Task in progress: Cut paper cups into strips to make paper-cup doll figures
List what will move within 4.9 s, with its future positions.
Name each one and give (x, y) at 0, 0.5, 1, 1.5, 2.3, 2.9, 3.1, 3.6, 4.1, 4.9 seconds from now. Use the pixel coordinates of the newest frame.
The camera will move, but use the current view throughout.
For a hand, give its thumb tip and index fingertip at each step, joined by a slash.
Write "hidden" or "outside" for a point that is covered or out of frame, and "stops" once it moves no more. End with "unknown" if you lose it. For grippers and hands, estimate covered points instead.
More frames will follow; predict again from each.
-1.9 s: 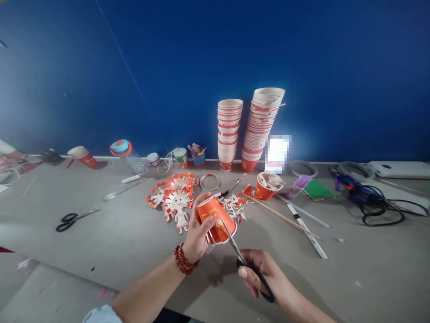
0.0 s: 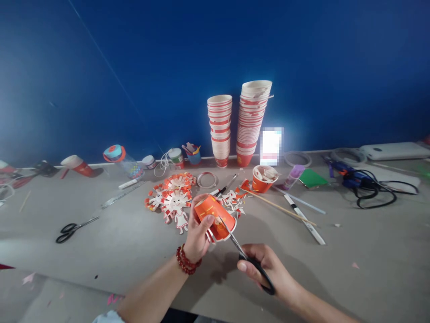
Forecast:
orange paper cup: (216, 218) (218, 220) (220, 222) (221, 224) (221, 224) (223, 228) (224, 228) (223, 228) (220, 227) (208, 211)
left hand: (211, 214)/(211, 199) (214, 217)/(209, 198) (218, 219)/(211, 201) (219, 223)/(209, 198) (219, 222)/(212, 202) (224, 228)/(216, 206) (224, 227)/(216, 205) (218, 222)/(216, 205) (217, 221)/(212, 204) (193, 200)/(195, 186)

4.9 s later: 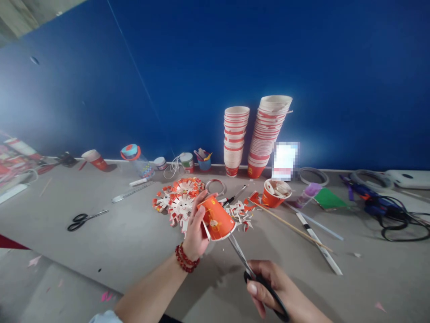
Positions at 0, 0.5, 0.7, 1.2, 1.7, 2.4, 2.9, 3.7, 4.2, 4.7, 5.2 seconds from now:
orange paper cup: (217, 219) (222, 229) (223, 230) (222, 229) (222, 229) (222, 229) (222, 230) (224, 232) (223, 231) (223, 229) (225, 232)
left hand: (203, 206)/(205, 192) (215, 219)/(212, 198) (217, 222)/(209, 195) (216, 222)/(209, 196) (216, 221)/(208, 194) (216, 221)/(208, 194) (216, 222)/(208, 195) (217, 224)/(210, 195) (216, 223)/(210, 196) (215, 221)/(208, 194) (218, 224)/(211, 196)

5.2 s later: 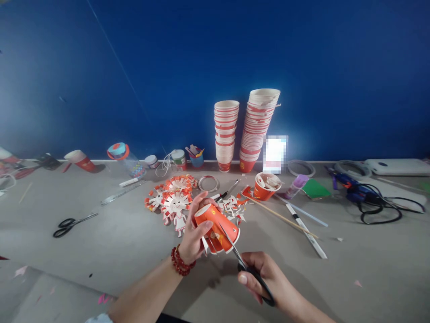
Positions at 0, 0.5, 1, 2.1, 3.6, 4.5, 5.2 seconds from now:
orange paper cup: (217, 228) (221, 232) (223, 234) (226, 231) (214, 225) stops
left hand: (210, 221)/(203, 193) (215, 227)/(208, 197) (218, 231)/(211, 199) (221, 227)/(216, 200) (210, 218)/(206, 197) (209, 217)/(209, 199) (210, 219)/(210, 202)

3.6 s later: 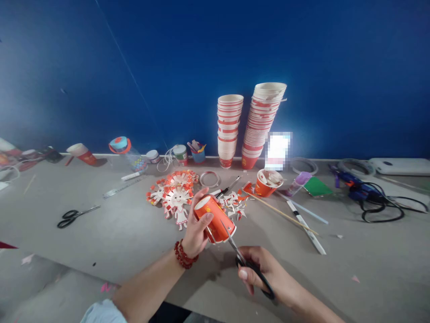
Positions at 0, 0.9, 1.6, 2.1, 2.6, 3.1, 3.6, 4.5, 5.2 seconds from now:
orange paper cup: (215, 219) (214, 219) (215, 219) (216, 221) (215, 220) (217, 221) (217, 220) (220, 223) (225, 229)
left hand: (211, 212)/(208, 192) (210, 211)/(211, 194) (211, 213)/(211, 197) (212, 214)/(213, 197) (210, 212)/(210, 196) (213, 215)/(214, 199) (212, 214)/(210, 196) (216, 217)/(214, 202) (224, 226)/(220, 207)

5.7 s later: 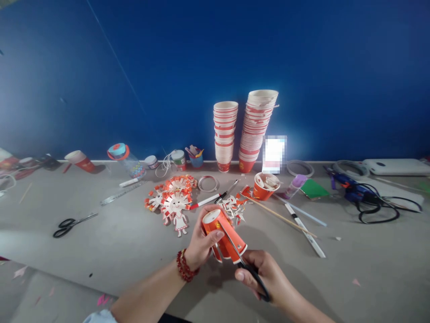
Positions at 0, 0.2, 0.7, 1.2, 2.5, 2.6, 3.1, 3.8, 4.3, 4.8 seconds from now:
orange paper cup: (224, 235) (225, 235) (216, 222) (210, 223) (214, 225) (214, 225) (213, 224) (216, 226) (220, 232) (224, 235)
left hand: (222, 232)/(219, 212) (222, 232)/(219, 211) (209, 216)/(206, 197) (205, 214)/(206, 198) (211, 220)/(210, 202) (211, 219)/(210, 202) (210, 219)/(210, 202) (213, 222)/(211, 205) (219, 228)/(215, 209) (223, 232)/(218, 212)

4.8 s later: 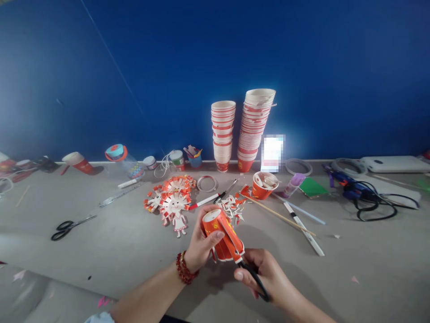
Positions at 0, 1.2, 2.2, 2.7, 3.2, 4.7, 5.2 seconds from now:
orange paper cup: (223, 235) (203, 220) (207, 219) (208, 215) (232, 247) stops
large black-handled scissors: (243, 264) (235, 267) (243, 258) (255, 243) (264, 265) stops
left hand: (222, 232)/(217, 212) (187, 206)/(201, 195) (195, 199)/(208, 195) (199, 201)/(207, 200) (217, 216)/(230, 227) (223, 220)/(234, 223) (218, 223)/(224, 220)
right hand: (236, 274)/(246, 276) (225, 290)/(247, 279) (232, 273)/(250, 270) (266, 248)/(264, 245) (244, 241)/(230, 222) (243, 229)/(244, 232) (241, 229)/(241, 229)

